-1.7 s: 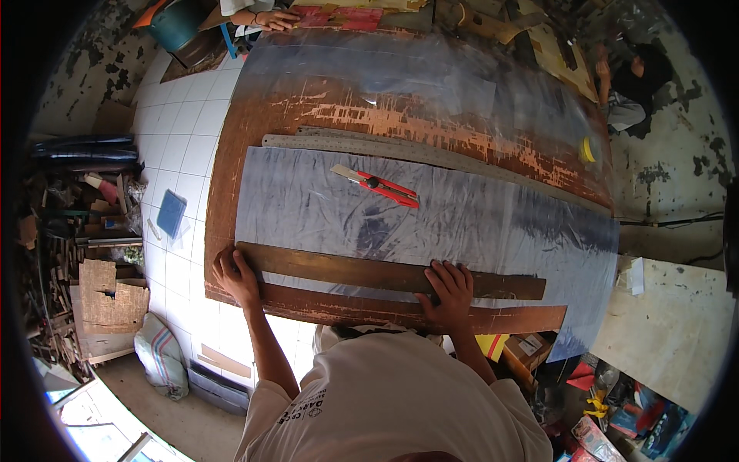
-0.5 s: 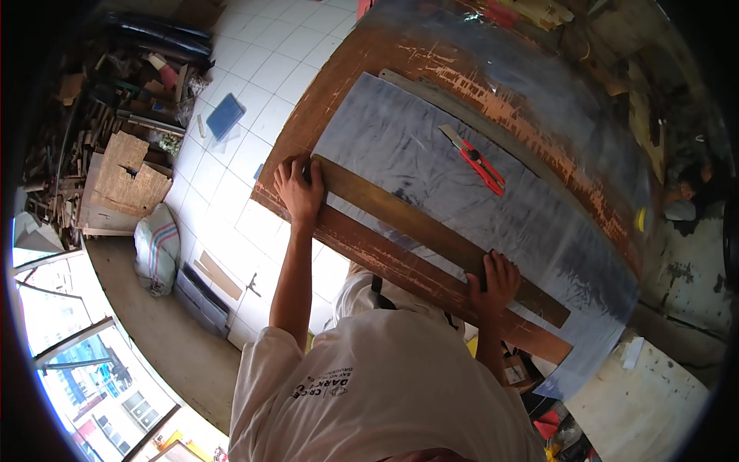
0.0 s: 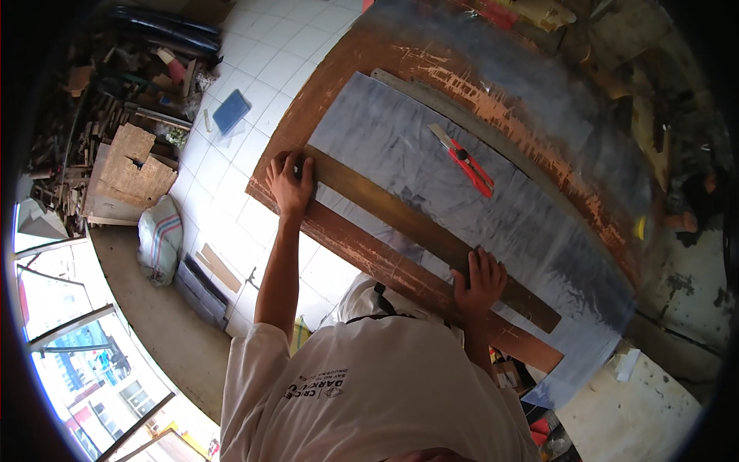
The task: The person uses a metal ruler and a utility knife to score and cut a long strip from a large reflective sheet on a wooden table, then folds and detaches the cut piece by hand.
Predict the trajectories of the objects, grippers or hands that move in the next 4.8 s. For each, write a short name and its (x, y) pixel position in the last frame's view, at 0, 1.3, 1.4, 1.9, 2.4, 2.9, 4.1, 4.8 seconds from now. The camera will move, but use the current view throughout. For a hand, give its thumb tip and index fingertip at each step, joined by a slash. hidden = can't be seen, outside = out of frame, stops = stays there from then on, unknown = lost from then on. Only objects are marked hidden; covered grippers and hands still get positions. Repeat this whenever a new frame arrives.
long brass-colored metal ruler: (418, 228) (440, 241) (440, 242) (440, 242) (436, 239) (434, 239) (435, 239) hidden
right hand: (454, 269)/(472, 253) (514, 306)/(536, 291) stops

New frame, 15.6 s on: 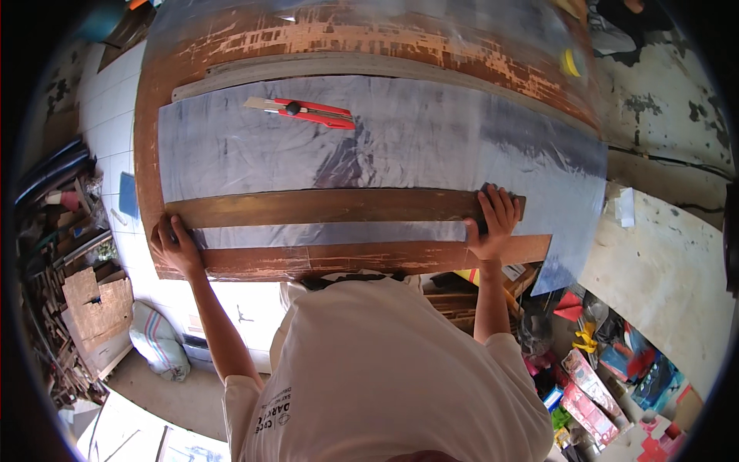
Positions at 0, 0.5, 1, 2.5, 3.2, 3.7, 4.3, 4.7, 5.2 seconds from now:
long brass-colored metal ruler: (346, 204) (334, 205) (306, 205) (298, 201) (293, 202) (296, 203) (300, 203) (309, 201) (318, 203)
right hand: (468, 215)/(480, 193) (476, 217)/(488, 192) (369, 213)/(362, 191) (294, 221)/(282, 201) (290, 221)/(278, 201) (289, 220)/(278, 201) (287, 221)/(277, 201) (316, 227)/(297, 204) (388, 219)/(386, 197)

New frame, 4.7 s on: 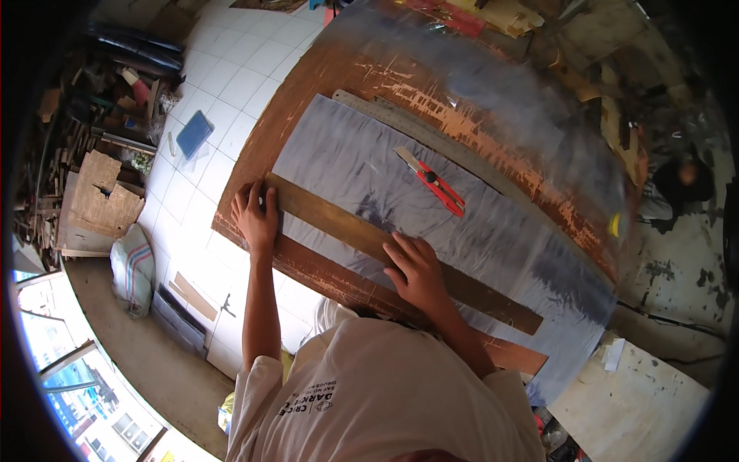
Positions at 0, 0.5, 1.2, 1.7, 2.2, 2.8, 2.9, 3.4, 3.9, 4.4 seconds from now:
right hand: (388, 272)/(387, 246) (440, 293)/(448, 276) (441, 292)/(447, 276) (439, 291)/(446, 275) (441, 292)/(448, 275) stops

